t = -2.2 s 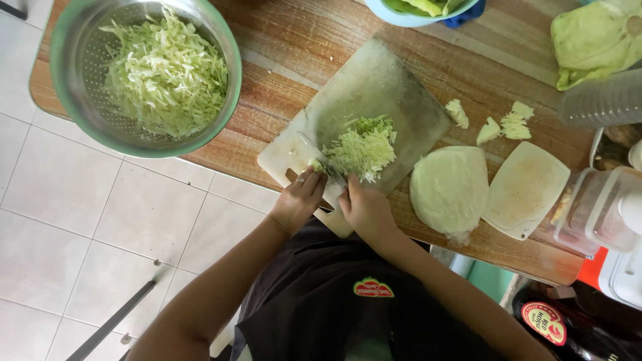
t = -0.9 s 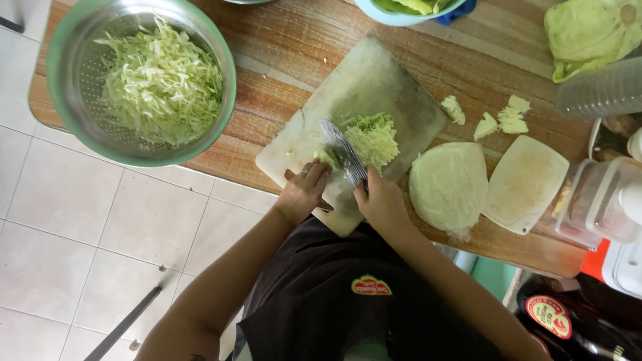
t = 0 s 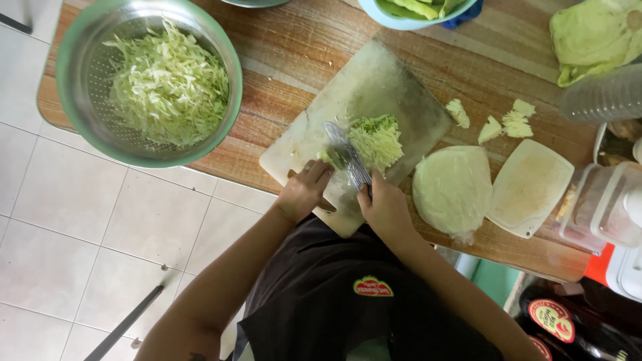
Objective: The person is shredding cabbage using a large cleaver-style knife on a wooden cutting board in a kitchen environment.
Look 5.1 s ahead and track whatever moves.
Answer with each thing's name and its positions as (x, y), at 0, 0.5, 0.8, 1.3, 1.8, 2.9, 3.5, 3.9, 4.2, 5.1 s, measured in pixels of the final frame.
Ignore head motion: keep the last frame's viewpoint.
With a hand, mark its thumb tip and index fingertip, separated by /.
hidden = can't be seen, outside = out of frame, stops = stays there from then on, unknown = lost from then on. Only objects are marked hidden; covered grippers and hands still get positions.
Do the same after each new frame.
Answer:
black-handled cleaver knife: (349, 158) (333, 158) (328, 152) (340, 153) (328, 162) (329, 153) (325, 166) (330, 161) (325, 164) (328, 159)
left hand: (333, 177)/(331, 172) (342, 177)/(326, 171) (326, 166)/(326, 167) (325, 167)/(313, 162) (323, 167)/(316, 163) (320, 165)/(317, 163) (320, 167)/(316, 162) stops
right hand: (366, 186)/(369, 187) (352, 191)/(358, 184) (350, 181)/(351, 174) (359, 183)/(363, 183) (350, 190)/(353, 185) (342, 182)/(352, 182) (347, 195)/(353, 189) (353, 187)/(357, 179) (350, 189)/(350, 182) (346, 183)/(349, 174)

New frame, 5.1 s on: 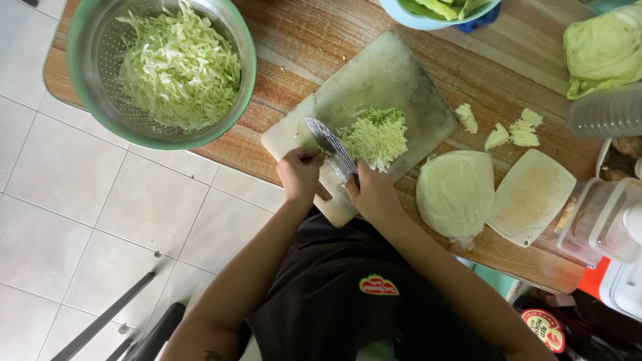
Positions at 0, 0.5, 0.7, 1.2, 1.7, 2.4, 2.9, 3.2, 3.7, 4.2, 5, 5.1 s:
black-handled cleaver knife: (335, 152) (339, 157) (335, 157) (356, 151) (386, 134) (410, 127) (383, 147) (382, 143) (296, 73) (226, 44) (294, 66) (320, 74)
small pile of shredded cabbage: (377, 137) (377, 137) (377, 137) (377, 137) (354, 141) (360, 143) (365, 137) (367, 136) (273, 64) (196, 51) hidden hidden
left hand: (323, 157)/(318, 152) (320, 157)/(316, 152) (321, 157)/(317, 152) (316, 154)/(314, 144) (351, 153)/(352, 150) (371, 183)/(328, 120) (395, 155)/(378, 116) (389, 145)/(376, 115) (301, 78)/(276, 35) (221, 56)/(190, 13) (189, 104)/(178, 79) (185, 101)/(166, 74)
right hand: (352, 178)/(355, 169) (357, 181)/(360, 170) (354, 183)/(358, 169) (361, 173)/(372, 175) (385, 160)/(395, 172) (417, 145)/(424, 159) (380, 168)/(379, 173) (379, 168)/(376, 171) (299, 112)/(294, 118) (229, 73)/(238, 79) (303, 90)/(307, 96) (328, 100)/(333, 107)

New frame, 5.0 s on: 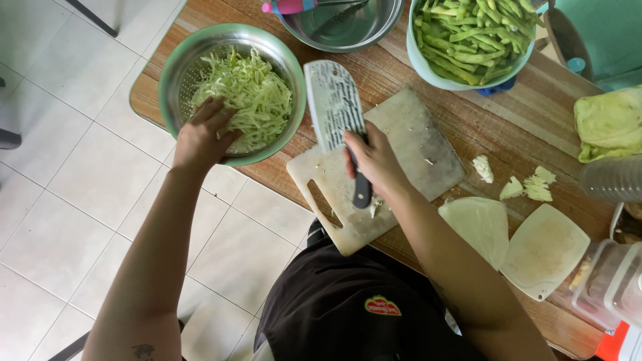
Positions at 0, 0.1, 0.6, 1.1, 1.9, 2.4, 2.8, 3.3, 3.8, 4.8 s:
black-handled cleaver knife: (339, 112) (359, 121) (442, 156) (423, 128) (398, 157) (354, 169) (437, 172) (395, 152) (376, 195) (400, 175)
left hand: (240, 133)/(236, 112) (236, 130)/(227, 108) (244, 98)/(246, 77) (264, 89)/(260, 88) (323, 212)/(317, 211) (312, 175)/(310, 174) (343, 173)/(344, 170) (373, 223)/(354, 161) (402, 268)/(420, 194) (361, 188)/(338, 138)
right hand: (344, 132)/(346, 137) (364, 142)/(367, 149) (439, 181)/(448, 189) (424, 159)/(428, 155) (405, 191)/(414, 191) (380, 192)/(381, 188) (438, 191)/(443, 196) (408, 183)/(414, 180) (411, 211)/(413, 218) (419, 203)/(422, 200)

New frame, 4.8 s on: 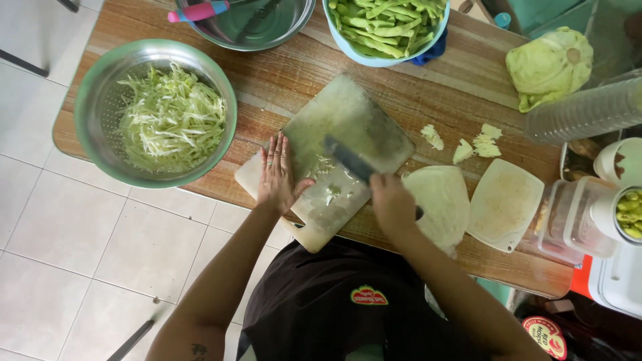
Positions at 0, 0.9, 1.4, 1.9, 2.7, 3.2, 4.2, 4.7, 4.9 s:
black-handled cleaver knife: (353, 162) (350, 188) (290, 145) (209, 119) (349, 157) (471, 138) (360, 155) (372, 142) (372, 142)
whole cabbage head: (550, 66) (550, 66) (550, 66) (550, 66) (550, 66) (550, 66) (550, 66) (539, 67) (545, 46)
left hand: (318, 183)/(285, 138) (351, 184)/(331, 148) (292, 129)/(253, 100) (131, 71)/(146, 91) (107, 90)/(117, 62) (224, 66)/(216, 43) (322, 168)/(309, 145) (319, 162)/(308, 141) (325, 153)/(315, 134)
right hand: (376, 186)/(379, 183) (348, 207)/(350, 220) (293, 173)/(300, 183) (227, 143)/(233, 145) (349, 187)/(353, 185) (462, 162)/(465, 161) (380, 152)/(394, 157) (531, 57)/(587, 41) (509, 65)/(568, 26)

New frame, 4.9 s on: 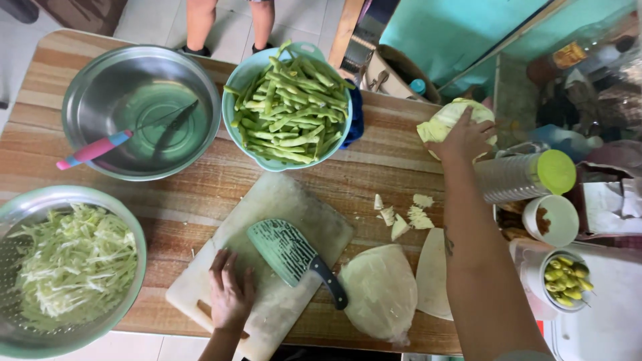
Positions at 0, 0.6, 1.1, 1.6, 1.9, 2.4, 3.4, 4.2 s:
whole cabbage head: (456, 127) (475, 138) (452, 135) (408, 181) (288, 259) (233, 266) (244, 280) (257, 269)
outer cabbage leaf: hidden hidden hidden hidden hidden (211, 308) (182, 235) (190, 273)
left hand: (249, 271)/(234, 254) (255, 264)/(243, 250) (250, 272)/(240, 259) (267, 281)/(235, 261) (265, 314)/(229, 246) (212, 300)/(187, 274) (187, 213)/(181, 203) (195, 267)/(159, 254)
right hand: (429, 145)/(473, 109) (477, 122)/(524, 124) (454, 124)/(496, 122) (400, 184)/(453, 160) (302, 247)/(333, 218) (236, 252)/(274, 236) (234, 290)/(265, 250) (298, 266)/(305, 259)

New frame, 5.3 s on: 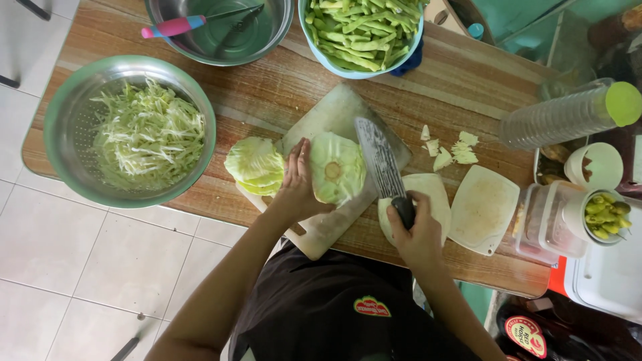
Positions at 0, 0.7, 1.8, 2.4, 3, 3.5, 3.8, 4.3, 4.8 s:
black-handled cleaver knife: (383, 165) (350, 173) (348, 176) (339, 171) (326, 150) (341, 165) (351, 176) (347, 175) (350, 179)
left hand: (336, 207)/(307, 138) (345, 201)/(299, 141) (342, 208)/(301, 143) (343, 204)/(301, 141) (342, 199)/(301, 141) stops
right hand: (392, 207)/(410, 195) (361, 211)/(373, 201) (363, 221)/(376, 207) (354, 219)/(367, 207) (341, 181)/(356, 170) (359, 196)/(372, 185) (371, 213)/(385, 206) (361, 209)/(376, 204) (374, 221)/(386, 217)

